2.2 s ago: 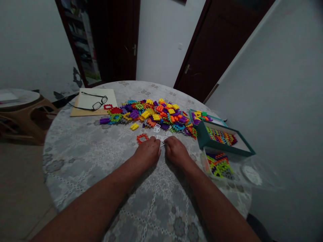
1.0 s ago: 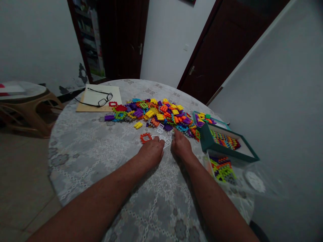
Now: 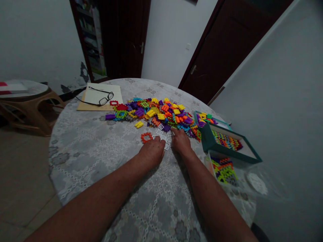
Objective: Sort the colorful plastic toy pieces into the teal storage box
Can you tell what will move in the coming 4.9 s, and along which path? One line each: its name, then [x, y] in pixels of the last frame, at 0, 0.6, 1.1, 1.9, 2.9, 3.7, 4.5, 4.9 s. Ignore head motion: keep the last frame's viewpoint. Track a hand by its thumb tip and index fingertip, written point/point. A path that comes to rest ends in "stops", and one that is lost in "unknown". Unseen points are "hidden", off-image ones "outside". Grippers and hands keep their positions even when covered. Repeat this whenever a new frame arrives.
bunch of white square plastic pieces: [166, 140] [165, 141] [165, 139] [164, 144] [163, 145] [171, 151] stops
right hand: [175, 137]/[172, 129] [173, 140]/[169, 141] [174, 138]/[173, 131] [163, 133]/[159, 127] [165, 145]/[159, 143] [178, 157]/[180, 157] [177, 159]/[180, 156] [180, 159]/[180, 157]

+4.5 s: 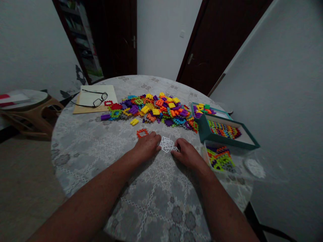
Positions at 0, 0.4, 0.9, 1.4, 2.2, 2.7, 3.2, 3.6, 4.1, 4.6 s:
bunch of white square plastic pieces: [167, 145] [168, 145] [167, 147] [164, 146] [161, 144] [164, 144] [163, 147] [161, 148] [161, 147] [163, 143]
left hand: [159, 148]/[160, 143] [159, 148]/[160, 143] [158, 148]/[163, 144] [162, 153]/[164, 144] [161, 154]/[162, 148] [170, 148]/[167, 147] [178, 151]/[175, 148] [172, 149]/[169, 147] [170, 151]/[164, 146] [173, 146]/[165, 142]
right hand: [174, 151]/[176, 149] [176, 152]/[176, 150] [176, 151]/[176, 150] [172, 143]/[174, 145] [173, 142]/[173, 143] [176, 139]/[175, 140] [172, 141]/[170, 141] [170, 143]/[169, 143] [174, 141]/[169, 143] [175, 137]/[168, 138]

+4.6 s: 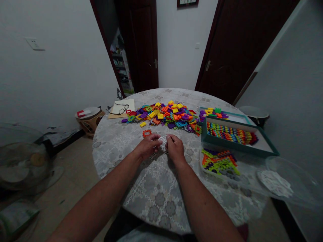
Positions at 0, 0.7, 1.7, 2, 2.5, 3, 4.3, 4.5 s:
small stack of white plastic pieces: hidden [154, 143] [159, 144] [158, 145] [193, 129] [271, 180] hidden hidden
left hand: [164, 143]/[161, 140] [160, 136]/[161, 135] [155, 128]/[163, 130] [156, 129]/[164, 131] [152, 129]/[154, 129] [148, 158]/[153, 146] [153, 151]/[156, 147] [155, 151]/[157, 148]
right hand: [168, 136]/[164, 137] [164, 138]/[164, 136] [158, 142]/[157, 139] [157, 142]/[156, 140] [193, 132]/[193, 129] [284, 173]/[281, 168] [163, 151]/[161, 149] [163, 150]/[162, 150]

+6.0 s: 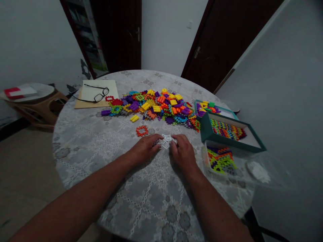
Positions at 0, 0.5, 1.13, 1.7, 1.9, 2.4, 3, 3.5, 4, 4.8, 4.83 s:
bunch of white square plastic pieces: [166, 141] [164, 141] [165, 143] [164, 145] [164, 145] [166, 150] [166, 150] [166, 150] [164, 145] stops
left hand: [159, 146]/[164, 140] [158, 147]/[164, 139] [162, 149]/[164, 148] [162, 151]/[165, 150] [164, 153]/[166, 152] [166, 155]/[167, 154] [165, 154]/[167, 152] [164, 154]/[165, 152] [161, 150]/[162, 149] [158, 149]/[159, 149] [158, 149]/[159, 149]
right hand: [172, 143]/[170, 138] [172, 147]/[171, 144] [175, 149]/[174, 148] [177, 151]/[177, 149] [178, 151]/[177, 149] [180, 152]/[179, 150] [181, 152]/[182, 151] [178, 149]/[179, 151] [171, 151]/[164, 147] [171, 140]/[168, 136] [171, 139]/[169, 135]

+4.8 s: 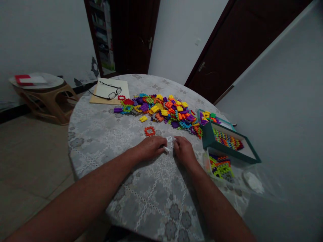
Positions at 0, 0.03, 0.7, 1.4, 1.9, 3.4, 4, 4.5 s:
left hand: [164, 150]/[165, 149] [164, 149]/[165, 149] [162, 150]/[165, 144] [165, 150]/[165, 149] [165, 150]/[167, 147] [164, 150]/[166, 148] [163, 148]/[169, 140] [166, 142]/[166, 133]
right hand: [176, 143]/[173, 139] [176, 142]/[174, 138] [169, 147]/[166, 146] [175, 149]/[177, 147] [175, 149]/[175, 146] [174, 144]/[173, 143] [167, 152]/[165, 145] [166, 149]/[166, 143]

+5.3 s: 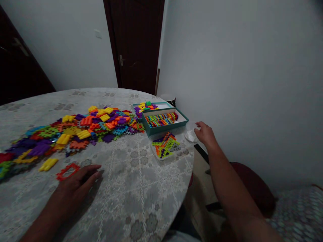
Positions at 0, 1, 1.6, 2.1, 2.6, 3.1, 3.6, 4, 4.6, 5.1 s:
yellow ridged block: [48, 164] [48, 164] [48, 164] [103, 156] [118, 150] stops
orange square gear frame: [68, 172] [68, 172] [68, 172] [91, 180] [91, 185] stops
purple ridged block: outside outside [38, 184] [83, 177] [68, 183] [68, 183] [68, 183] [68, 183] hidden hidden
left hand: [99, 172]/[101, 169] [55, 174]/[56, 164] [37, 162]/[20, 164] [91, 173]/[86, 166] [15, 156]/outside [43, 141]/[25, 142] [48, 145]/[45, 142] [65, 155]/[62, 153] [84, 160]/[85, 157] [70, 164]/[74, 162]
right hand: [197, 128]/[195, 125] [101, 184]/[94, 180] [103, 180]/[97, 179] [99, 180]/[94, 168] [96, 182]/[93, 170] [99, 180]/[93, 170] [101, 178]/[93, 170] [101, 177]/[94, 167] [103, 172]/[97, 161] [105, 169]/[97, 161]

